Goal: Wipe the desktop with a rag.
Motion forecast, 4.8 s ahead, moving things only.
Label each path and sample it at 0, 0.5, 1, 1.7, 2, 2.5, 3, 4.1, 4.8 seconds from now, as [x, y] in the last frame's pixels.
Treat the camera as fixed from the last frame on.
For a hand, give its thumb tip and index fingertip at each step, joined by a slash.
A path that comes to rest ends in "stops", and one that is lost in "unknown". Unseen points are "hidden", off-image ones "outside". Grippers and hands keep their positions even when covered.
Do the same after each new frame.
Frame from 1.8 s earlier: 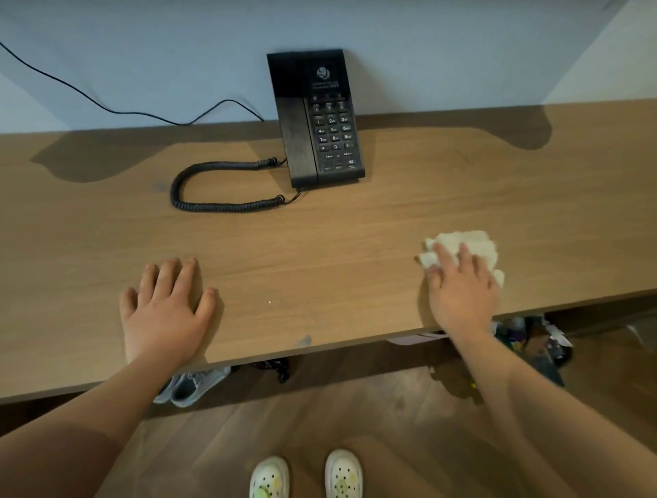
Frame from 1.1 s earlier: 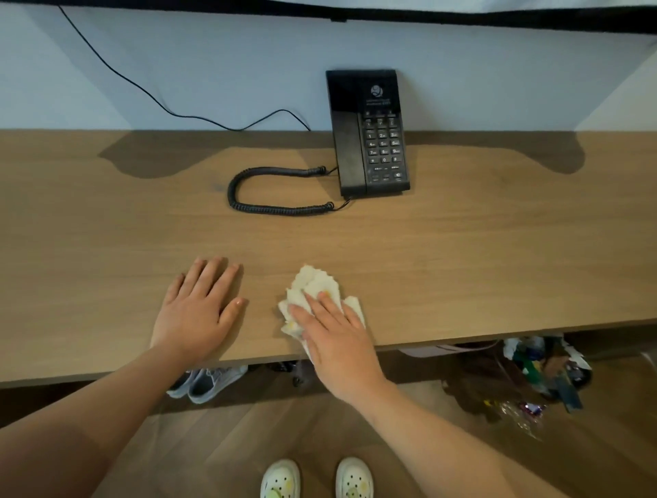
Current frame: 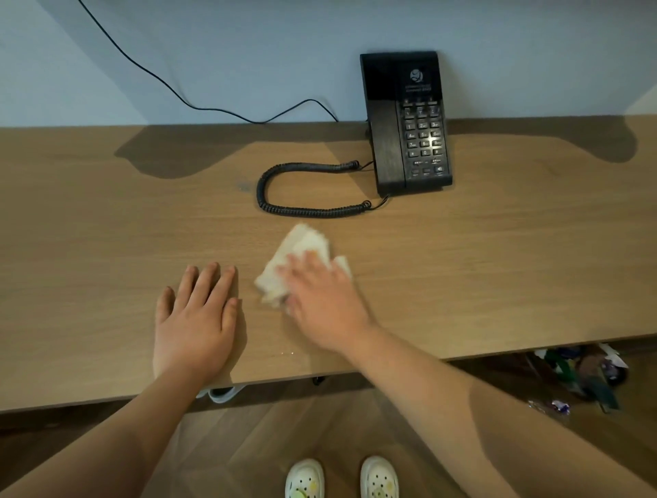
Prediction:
white rag: [301, 262] [331, 279] [311, 296] [331, 237] [332, 226] [354, 212] [299, 190] [320, 142] [215, 166]
black coiled telephone cord: [261, 190] [261, 190] [261, 190] [261, 190] [261, 190] [263, 188] [279, 132] [328, 129] [329, 147]
left hand: [231, 296]/[228, 262] [227, 292]/[228, 261] [194, 309]/[192, 268] [185, 291]/[186, 249] [190, 261]/[183, 225] [268, 199]/[269, 176] [271, 124]/[271, 120] [180, 155]/[188, 140] [150, 179]/[148, 171]
right hand: [287, 291]/[276, 256] [311, 309]/[308, 270] [280, 324]/[287, 279] [316, 249]/[313, 224] [312, 244]/[313, 215] [337, 225]/[337, 218] [284, 207]/[280, 194] [305, 145]/[313, 141] [213, 187]/[195, 167]

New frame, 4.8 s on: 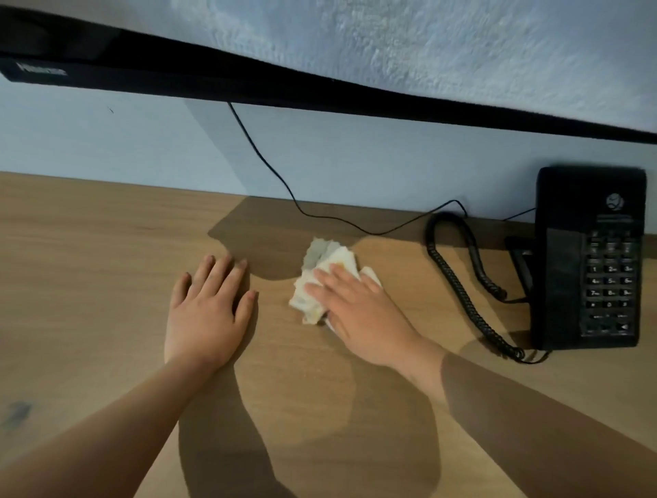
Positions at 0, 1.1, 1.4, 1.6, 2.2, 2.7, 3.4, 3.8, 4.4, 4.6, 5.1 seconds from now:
white rag: [328, 277] [391, 244] [363, 308] [392, 290] [380, 393] [483, 386] [483, 439] [560, 495] [524, 474] [437, 426] [432, 357]
left hand: [252, 288]/[243, 260] [250, 287]/[242, 257] [250, 290]/[242, 255] [253, 296]/[242, 261] [281, 376]/[269, 319] [287, 397]/[278, 331] [277, 429]/[276, 352] [261, 480]/[264, 385] [219, 477]/[216, 408] [198, 483]/[197, 404] [190, 483]/[204, 396]
right hand: [324, 306]/[303, 273] [379, 262]/[371, 232] [362, 334]/[341, 300] [377, 315]/[369, 278] [375, 428]/[360, 376] [477, 410]/[463, 376] [449, 460]/[484, 422] [513, 497]/[543, 476] [468, 462]/[489, 419] [399, 433]/[405, 385] [401, 356]/[423, 321]

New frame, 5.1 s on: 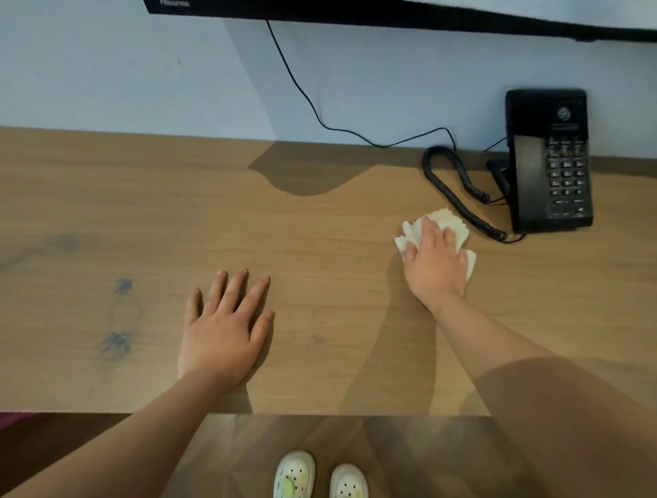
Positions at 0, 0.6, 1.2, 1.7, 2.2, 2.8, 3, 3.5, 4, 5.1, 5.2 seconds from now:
white rag: [435, 240] [391, 213] [367, 171] [319, 154] [307, 155] [315, 199] [294, 310] [313, 351] [315, 359] [282, 317] [328, 308]
left hand: [267, 308]/[265, 267] [250, 298]/[244, 264] [247, 253]/[236, 223] [242, 252]/[230, 227] [241, 251]/[231, 225] [242, 253]/[232, 226] [245, 254]/[229, 224] [254, 311]/[239, 271] [236, 360]/[224, 316] [83, 307]/[74, 271] [83, 306]/[74, 270]
right hand: [412, 240]/[427, 217] [367, 221]/[373, 199] [349, 179]/[361, 157] [306, 158]/[303, 147] [295, 162]/[289, 148] [306, 216]/[296, 199] [290, 335]/[262, 304] [301, 376]/[279, 337] [287, 381]/[290, 335] [253, 325]/[271, 290] [299, 306]/[325, 280]

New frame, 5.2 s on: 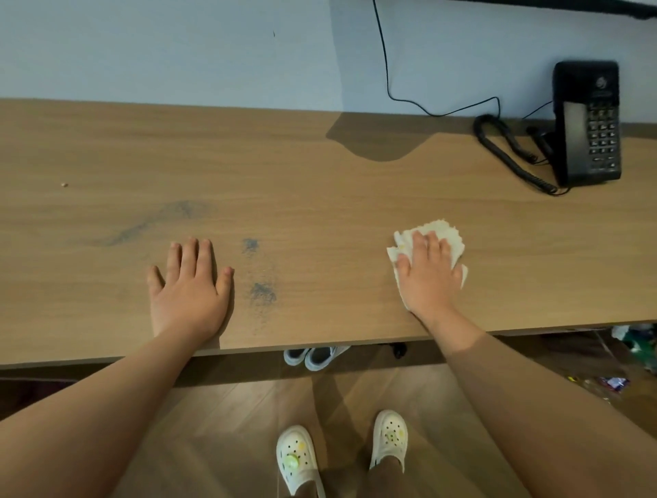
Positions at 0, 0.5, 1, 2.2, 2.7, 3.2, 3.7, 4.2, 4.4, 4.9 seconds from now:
white rag: [428, 254] [405, 249] [384, 242] [313, 219] [304, 214] [386, 141] [364, 133] [306, 134] [258, 168] [304, 218]
left hand: [225, 262]/[202, 233] [225, 262]/[203, 232] [224, 262]/[202, 231] [227, 263]/[202, 236] [224, 263]/[201, 238] [220, 264]/[201, 240] [219, 265]/[201, 244] [218, 263]/[199, 243] [217, 265]/[199, 244] [218, 276]/[206, 240]
right hand: [405, 253]/[419, 232] [382, 252]/[398, 228] [358, 252]/[368, 223] [300, 236]/[292, 208] [277, 252]/[268, 218] [364, 143]/[375, 131] [346, 137]/[352, 123] [292, 147]/[287, 131] [246, 184]/[236, 162] [285, 236]/[285, 209]

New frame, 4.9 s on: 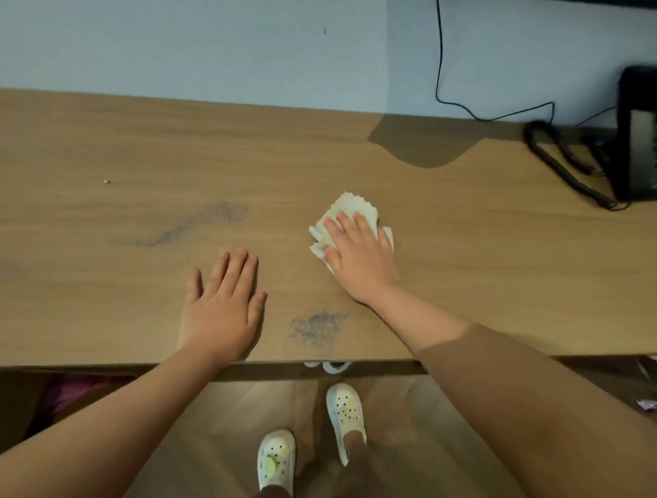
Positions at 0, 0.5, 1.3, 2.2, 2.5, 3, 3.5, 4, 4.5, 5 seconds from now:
white rag: [348, 226] [380, 286] [293, 284] [198, 246] [311, 191] [288, 181] [268, 186] [307, 198] [306, 137] [301, 122]
left hand: [262, 285]/[248, 245] [222, 332]/[231, 280] [169, 282]/[171, 241] [102, 250]/[92, 214] [93, 247]/[92, 213] [85, 249]/[94, 215] [83, 249]/[94, 216] [87, 203]/[78, 178] [91, 200]/[81, 173] [80, 196]/[80, 170]
right hand: [328, 244]/[327, 215] [350, 292]/[362, 260] [268, 300]/[278, 263] [182, 265]/[181, 231] [281, 191]/[304, 175] [264, 186]/[279, 165] [243, 192]/[258, 171] [275, 194]/[303, 182] [278, 135]/[299, 125] [277, 120]/[296, 113]

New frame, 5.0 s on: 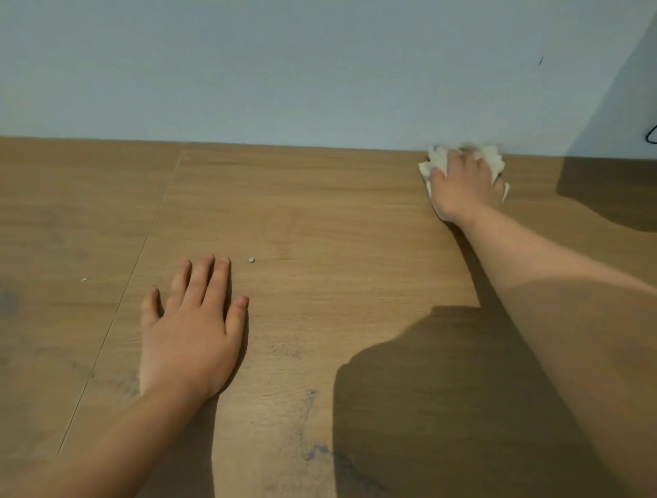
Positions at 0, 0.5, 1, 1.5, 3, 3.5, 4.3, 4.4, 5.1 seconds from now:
white rag: [463, 170] [376, 204] [364, 324] [465, 361] [315, 383] [312, 440] [357, 381] [264, 430] [394, 292]
left hand: [238, 292]/[222, 246] [238, 287]/[220, 249] [243, 301]/[224, 259] [242, 465]/[234, 370] [153, 451]/[179, 364] [169, 426]/[181, 362] [162, 434]/[179, 362] [157, 419]/[174, 360] [126, 302]/[131, 254]
right hand: [435, 169]/[450, 158] [366, 220]/[350, 196] [352, 352]/[331, 306] [440, 378]/[430, 326] [301, 415]/[283, 356] [299, 480]/[278, 412] [316, 395]/[333, 339] [224, 461]/[228, 391] [357, 288]/[383, 262]

